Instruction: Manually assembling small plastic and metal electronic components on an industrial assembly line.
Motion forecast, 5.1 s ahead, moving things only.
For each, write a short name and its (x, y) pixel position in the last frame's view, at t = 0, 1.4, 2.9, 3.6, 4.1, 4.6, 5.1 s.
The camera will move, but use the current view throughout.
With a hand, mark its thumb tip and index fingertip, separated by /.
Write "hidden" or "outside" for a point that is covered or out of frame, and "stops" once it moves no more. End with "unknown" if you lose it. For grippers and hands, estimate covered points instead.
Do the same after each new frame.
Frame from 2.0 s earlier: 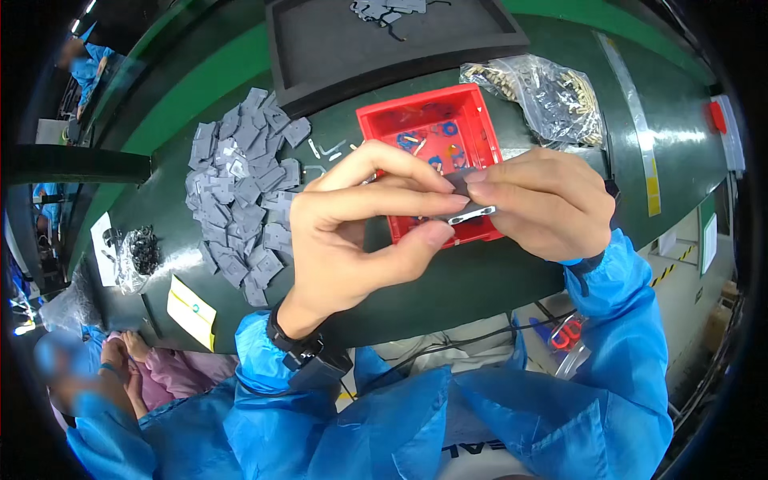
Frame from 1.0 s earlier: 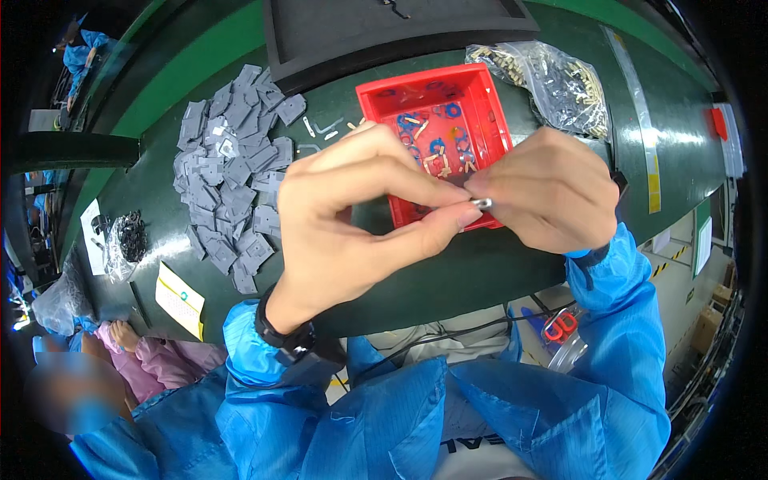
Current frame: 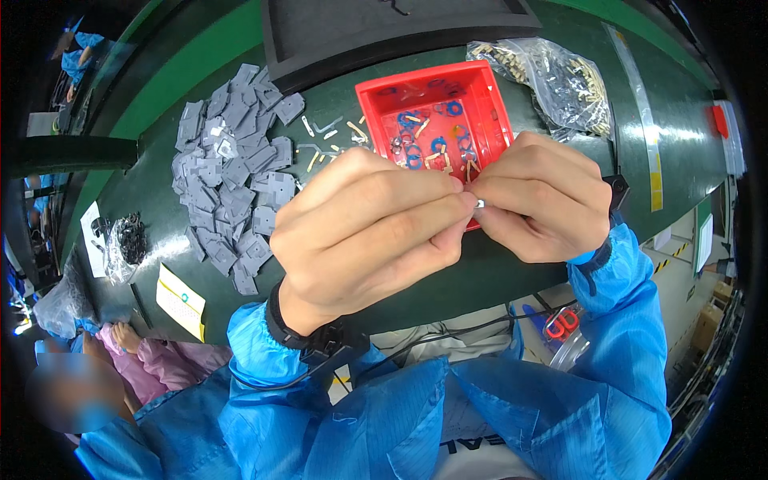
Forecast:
gray plastic plate with metal strip: (478, 202) hidden (491, 221) (494, 211) (495, 219) (492, 218) (489, 217)
left hand: (439, 204)/(461, 198) (451, 217)/(475, 186) (445, 261)/(464, 239) (441, 217)/(457, 199) (452, 227)/(474, 203) (453, 223)/(475, 208) (454, 225)/(470, 213)
right hand: (473, 203)/(477, 185) (472, 206)/(476, 190) (488, 214)/(490, 198) (493, 195)/(487, 184) (489, 205)/(489, 194) (485, 208)/(487, 196) (486, 213)/(482, 193)

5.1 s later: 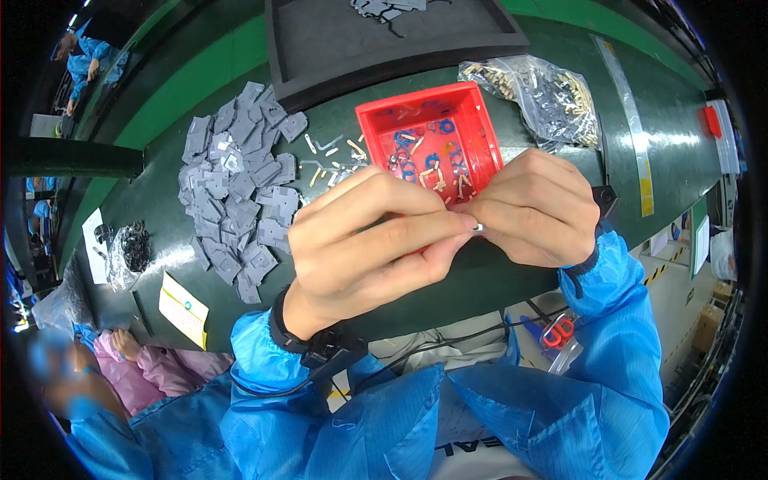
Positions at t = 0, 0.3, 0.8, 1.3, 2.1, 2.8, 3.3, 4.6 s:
gray plastic plate with metal strip: (476, 226) (477, 223) (479, 219) (481, 215) (471, 217) (470, 219) (470, 216) (478, 206)
left hand: (445, 234)/(458, 222) (442, 226)/(454, 208) (445, 233)/(460, 221) (441, 229)/(438, 204) (432, 230)/(448, 218) (438, 233)/(450, 220) (435, 230)/(455, 216) (420, 225)/(466, 206)
right hand: (476, 223)/(470, 205) (479, 223)/(468, 203) (472, 224)/(467, 206) (484, 210)/(479, 192) (468, 232)/(483, 211) (477, 227)/(496, 217) (472, 228)/(491, 216) (474, 210)/(478, 201)

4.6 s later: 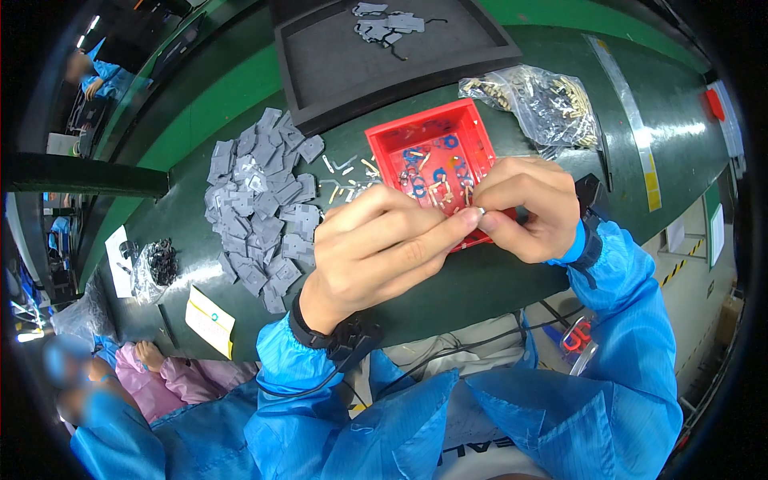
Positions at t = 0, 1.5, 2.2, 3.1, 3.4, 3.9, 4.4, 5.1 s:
gray plastic plate with metal strip: (479, 212) hidden (453, 211) (449, 209) (446, 208) (378, 164) (393, 97) outside
gray plastic plate with black cable: (407, 23) (407, 23) hidden outside (412, 10) (396, 177) (409, 137) (451, 1)
left hand: (429, 233)/(466, 213) (430, 250)/(455, 222) (429, 213)/(449, 192) (425, 216)/(445, 190) (422, 213)/(439, 189) (365, 178)/(348, 169) (360, 132)/(364, 70) outside/(356, 6)
right hand: (476, 217)/(478, 208) (462, 236)/(460, 221) (373, 46)/(395, 31) outside outside (428, 128)/(410, 113) (439, 115)/(441, 94) outside

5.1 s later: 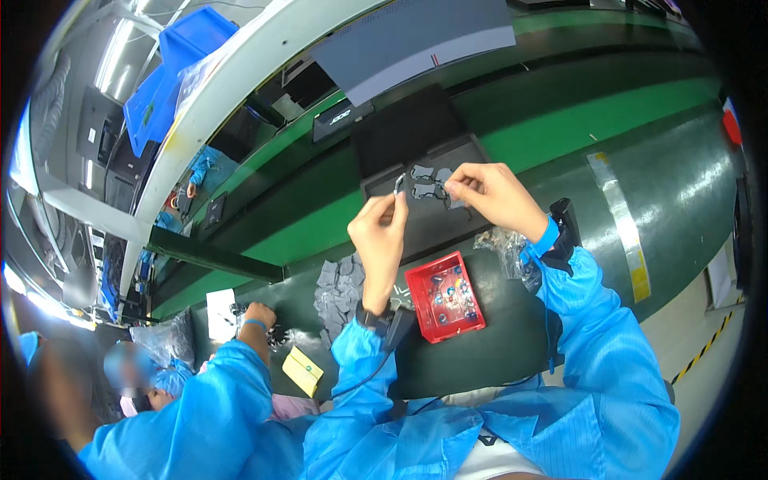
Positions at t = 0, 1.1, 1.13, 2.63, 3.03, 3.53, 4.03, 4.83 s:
black flex cable with gold ends: hidden hidden hidden hidden (384, 308) (375, 305) (375, 301) (387, 288)
left hand: (404, 197)/(404, 199) (393, 330)/(387, 318) (393, 330)/(388, 319) (408, 321)/(411, 313) (380, 304)/(381, 303) (364, 303)/(366, 299) (366, 302)/(367, 297) (374, 300)/(375, 286)
right hand: (448, 190)/(452, 191) (460, 185)/(463, 190) (459, 185)/(462, 190) (427, 243)/(429, 237) (431, 237)/(432, 234) (408, 282)/(400, 266) (396, 316)/(390, 306) (397, 309)/(401, 323)

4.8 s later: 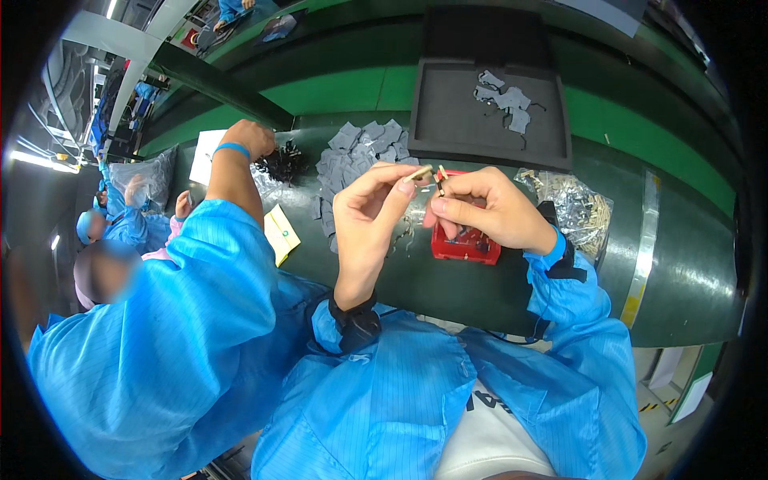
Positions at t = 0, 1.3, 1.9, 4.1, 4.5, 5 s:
black flex cable with gold ends: (433, 178) (443, 181) (439, 190) (391, 204) (408, 212) (422, 227)
left hand: (412, 184)/(419, 169) (439, 195)/(437, 181) (426, 179)/(434, 192) (373, 202)/(375, 200) (386, 206)/(387, 199) (392, 211)/(399, 200)
right hand: (437, 206)/(428, 223) (456, 184)/(463, 180) (454, 202)/(453, 189) (491, 213)/(495, 206) (475, 205)/(486, 195) (446, 221)/(453, 204)

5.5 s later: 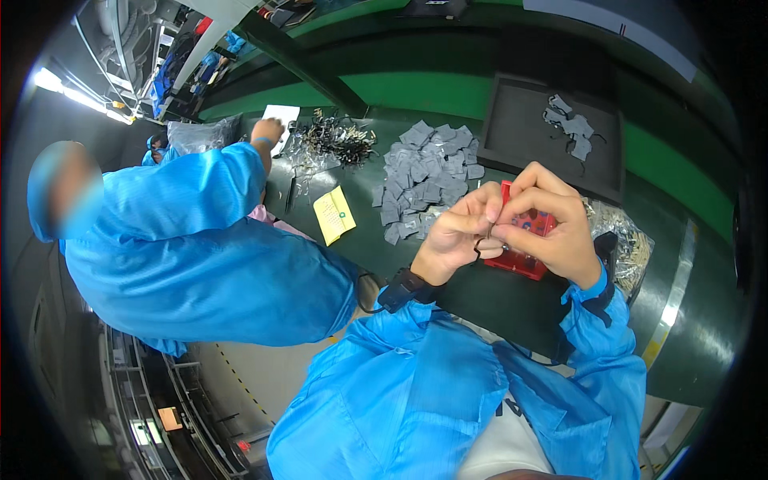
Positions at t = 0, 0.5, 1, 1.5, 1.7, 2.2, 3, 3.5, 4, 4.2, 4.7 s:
black flex cable with gold ends: (485, 238) (503, 188) (489, 185) (491, 190) (490, 191) (486, 190) (483, 188) (471, 189) (485, 199) (494, 199) (495, 205)
left hand: (477, 221)/(477, 213) (492, 204)/(500, 199) (487, 197)/(489, 195) (486, 204)/(485, 201) (487, 204)/(488, 200) (485, 197)/(492, 198) (481, 190)/(490, 198) (462, 182)/(472, 189) (480, 194)/(483, 199) (490, 209)/(491, 211) (491, 221)/(492, 217)
right hand: (500, 232)/(505, 216) (512, 197)/(512, 189) (520, 194)/(523, 189) (506, 208)/(510, 193) (508, 205)/(510, 193) (515, 212)/(509, 198) (511, 214)/(501, 197) (523, 225)/(522, 223) (525, 215)/(523, 209) (514, 198)/(506, 197) (504, 208)/(502, 209)

